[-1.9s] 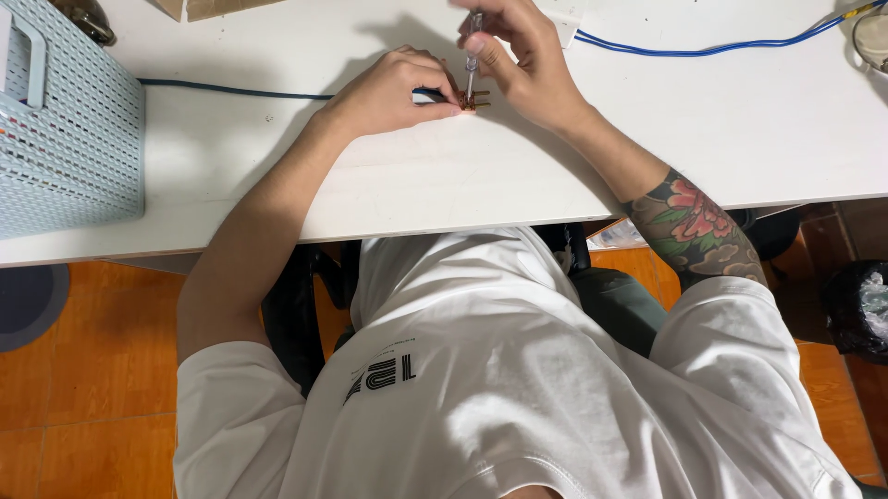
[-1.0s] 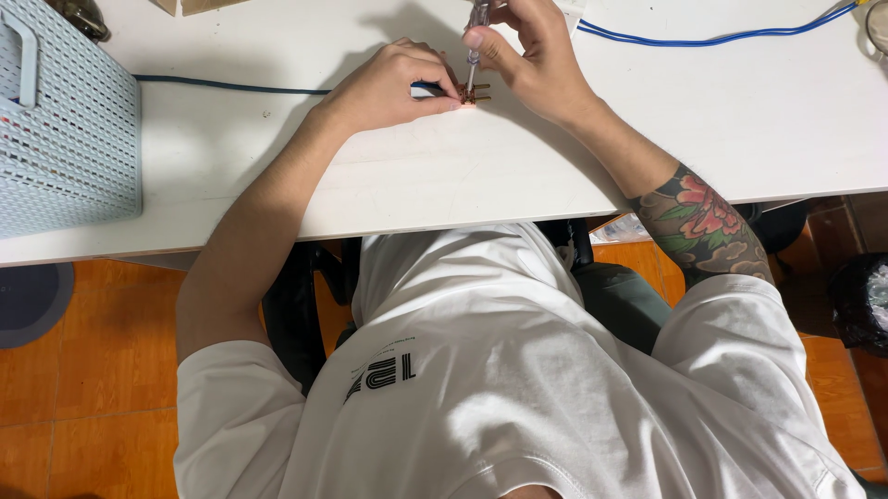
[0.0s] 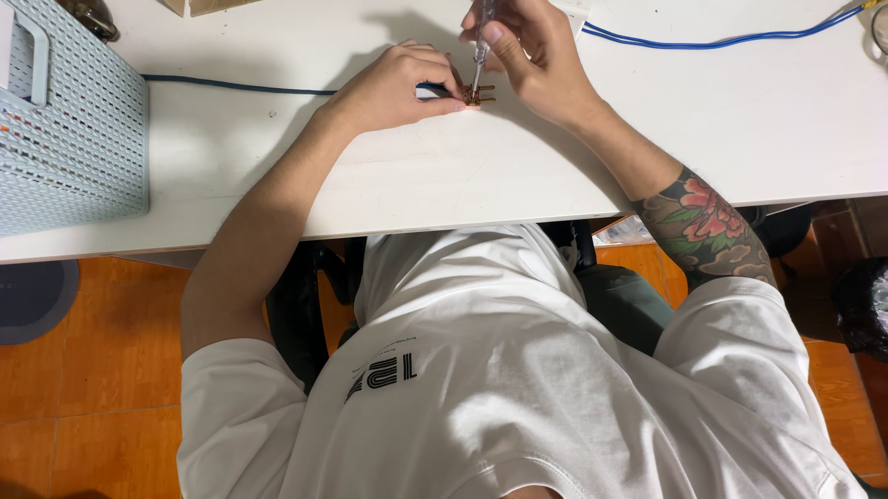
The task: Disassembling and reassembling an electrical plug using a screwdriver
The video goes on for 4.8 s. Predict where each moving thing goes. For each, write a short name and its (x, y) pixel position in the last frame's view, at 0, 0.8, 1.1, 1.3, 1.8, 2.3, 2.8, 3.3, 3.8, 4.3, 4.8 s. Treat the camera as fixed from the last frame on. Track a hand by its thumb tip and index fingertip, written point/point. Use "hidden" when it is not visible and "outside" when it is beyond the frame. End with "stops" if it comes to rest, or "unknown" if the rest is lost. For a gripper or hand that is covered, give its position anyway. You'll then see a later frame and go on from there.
clear-handled screwdriver: (481, 49) (502, 70) (512, 67) (509, 71) (505, 72) (506, 73) (509, 68) (517, 63) (514, 69) (508, 74) (509, 67)
left hand: (462, 107)/(458, 105) (466, 105)/(459, 96) (461, 102)/(461, 87) (462, 102)/(461, 87) (466, 98)/(471, 82) (466, 95)/(467, 84) (469, 99)/(468, 84) (466, 95)/(467, 84) (466, 92)/(467, 75) (462, 89)/(461, 69) (381, 74)/(421, 65)
right hand: (483, 24)/(473, 18) (473, 102)/(479, 83) (479, 105)/(486, 71) (478, 106)/(485, 84) (475, 105)/(484, 81) (475, 105)/(485, 80) (486, 88)/(486, 82) (495, 80)/(496, 73) (485, 101)/(491, 84) (482, 98)/(491, 87) (481, 92)/(492, 82)

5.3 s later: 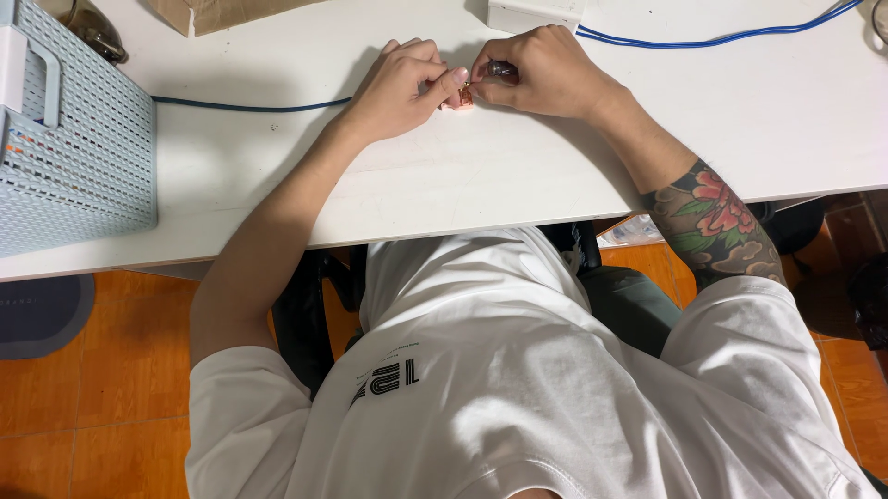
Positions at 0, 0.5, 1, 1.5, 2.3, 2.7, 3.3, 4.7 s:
clear-handled screwdriver: (501, 69) (507, 62) (505, 71) (504, 77) (515, 65) (520, 65) (519, 60) (510, 72)
brass plug pin: (470, 83) (468, 74) (469, 91) (471, 98) (479, 104) stops
left hand: (464, 74)/(462, 107) (461, 74)/(460, 86) (468, 97)/(465, 87) (468, 101)/(465, 94) (462, 116)/(463, 89) (470, 128)/(478, 89) (477, 79)/(471, 84) (471, 106)/(476, 92)
right hand: (479, 87)/(480, 76) (472, 82)/(482, 75) (476, 94)/(474, 84) (480, 99)/(477, 93) (491, 90)/(489, 78) (500, 83)/(506, 67) (495, 75)/(491, 66) (495, 87)/(489, 78)

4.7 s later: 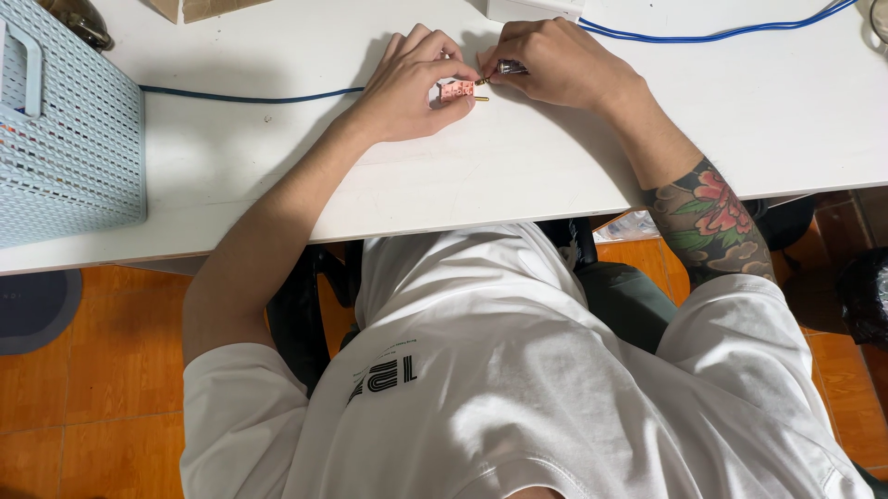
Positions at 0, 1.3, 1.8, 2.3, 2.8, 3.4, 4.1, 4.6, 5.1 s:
clear-handled screwdriver: (509, 67) (501, 71) (503, 70) (503, 34) outside (486, 38) stops
small pink retaining clamp: hidden (440, 62) (441, 61) (468, 86) stops
left hand: (470, 101)/(475, 87) (428, 54)/(436, 46) (443, 75)/(447, 65) (478, 101)/(469, 85) (474, 105)/(471, 81) (472, 103)/(459, 94) stops
right hand: (495, 81)/(488, 73) (480, 88)/(476, 79) (479, 88)/(477, 80) (491, 45)/(474, 19) (484, 11)/(498, 6) (489, 13)/(482, 10) (496, 12)/(483, 10) (469, 28)/outside (483, 15)/outside

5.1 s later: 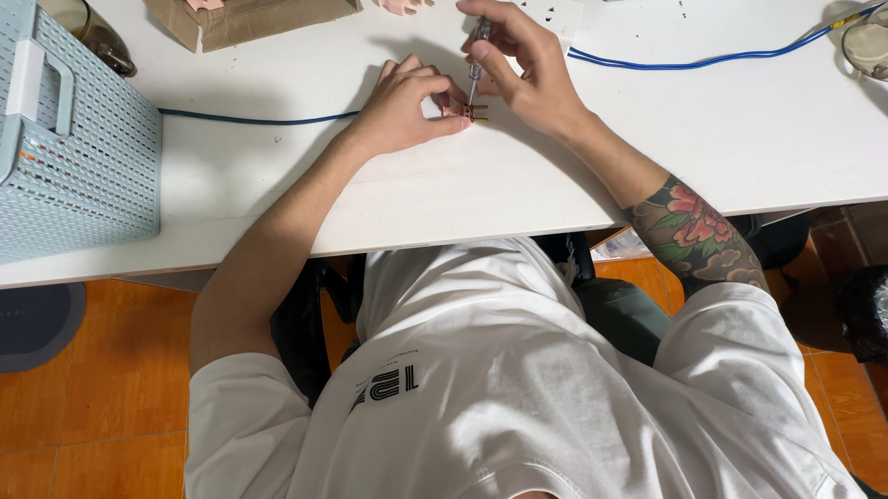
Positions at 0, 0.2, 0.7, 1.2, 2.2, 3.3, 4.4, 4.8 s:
clear-handled screwdriver: (477, 65) (476, 66) (473, 63) (518, 47) (483, 91) (488, 94) (486, 91) (485, 79)
pink plug body: (458, 111) (458, 111) (457, 111) (457, 113) (457, 116) (458, 116) (452, 105) (456, 92)
pink plug cover: (488, 85) (488, 85) (488, 85) (490, 86) (460, 110) (459, 110) (451, 100) (455, 88)
left hand: (468, 125)/(461, 115) (468, 125)/(460, 116) (469, 125)/(458, 117) (466, 128)/(468, 94) (407, 74)/(405, 80) (413, 82)/(407, 87) (460, 108)/(445, 103) (458, 107)/(450, 88)
right hand: (477, 44)/(463, 8) (478, 43)/(459, 10) (470, 46)/(481, 7) (513, 62)/(502, 38) (463, 124)/(468, 103) (469, 129)/(477, 102) (459, 119)/(467, 94) (462, 107)/(467, 78)

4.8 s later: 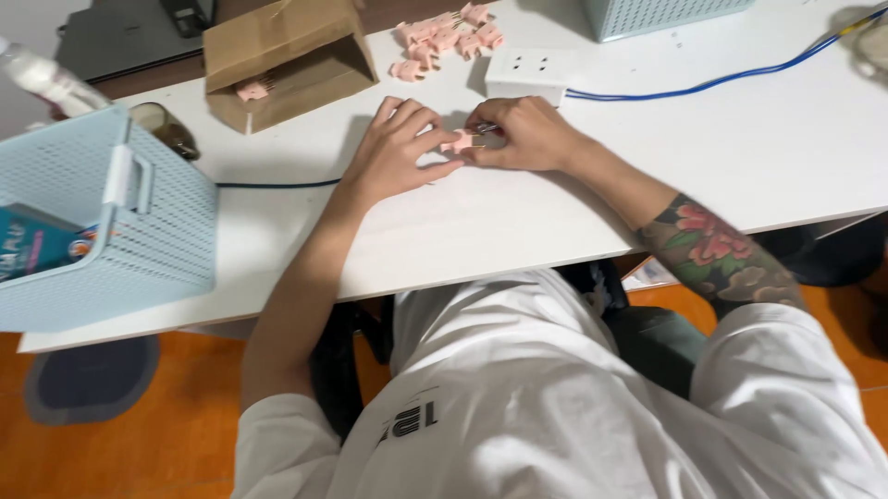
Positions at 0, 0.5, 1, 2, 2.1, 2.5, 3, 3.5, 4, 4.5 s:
clear-handled screwdriver: (486, 128) (482, 117) (445, 137) (463, 89) (462, 90) (457, 94) (465, 89) (494, 73) (456, 73) (452, 83)
pink plug body: (459, 143) (451, 126) (395, 76) (436, 100) (435, 102) (427, 94) (424, 86) (414, 75) (394, 69) (398, 71)
pink plug cover: (459, 139) (451, 123) (394, 75) (437, 99) (437, 102) (428, 94) (425, 86) (415, 75) (395, 69) (400, 71)
left hand: (462, 156)/(452, 140) (445, 124)/(453, 132) (397, 84)/(391, 79) (437, 107)/(448, 92) (434, 105)/(446, 97) (422, 98)/(433, 91) (420, 100)/(425, 94) (402, 87)/(412, 70) (383, 82)/(392, 69) (389, 84)/(398, 73)
right hand: (467, 154)/(470, 128) (458, 138)/(460, 115) (426, 146)/(426, 135) (453, 97)/(436, 93) (442, 93)/(437, 93) (448, 95)/(433, 92) (449, 90)/(438, 87) (476, 46)/(464, 48) (471, 78)/(463, 59) (460, 91)/(456, 75)

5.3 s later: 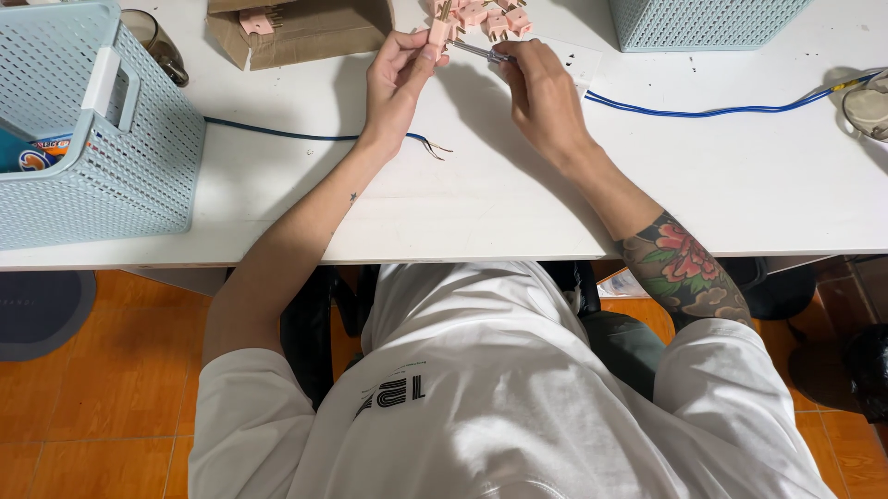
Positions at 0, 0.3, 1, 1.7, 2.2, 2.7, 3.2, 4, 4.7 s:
clear-handled screwdriver: (494, 55) (499, 61) (497, 65) (500, 68) (500, 68) (498, 67) (501, 66) (500, 65) (487, 81)
right hand: (504, 66)/(503, 53) (495, 67)/(503, 62) (502, 60)/(501, 85) (490, 73)/(502, 69) (490, 71)/(500, 67) (490, 70)/(496, 70) (493, 69)/(495, 69) (490, 73)/(503, 64) (487, 80)/(483, 95)

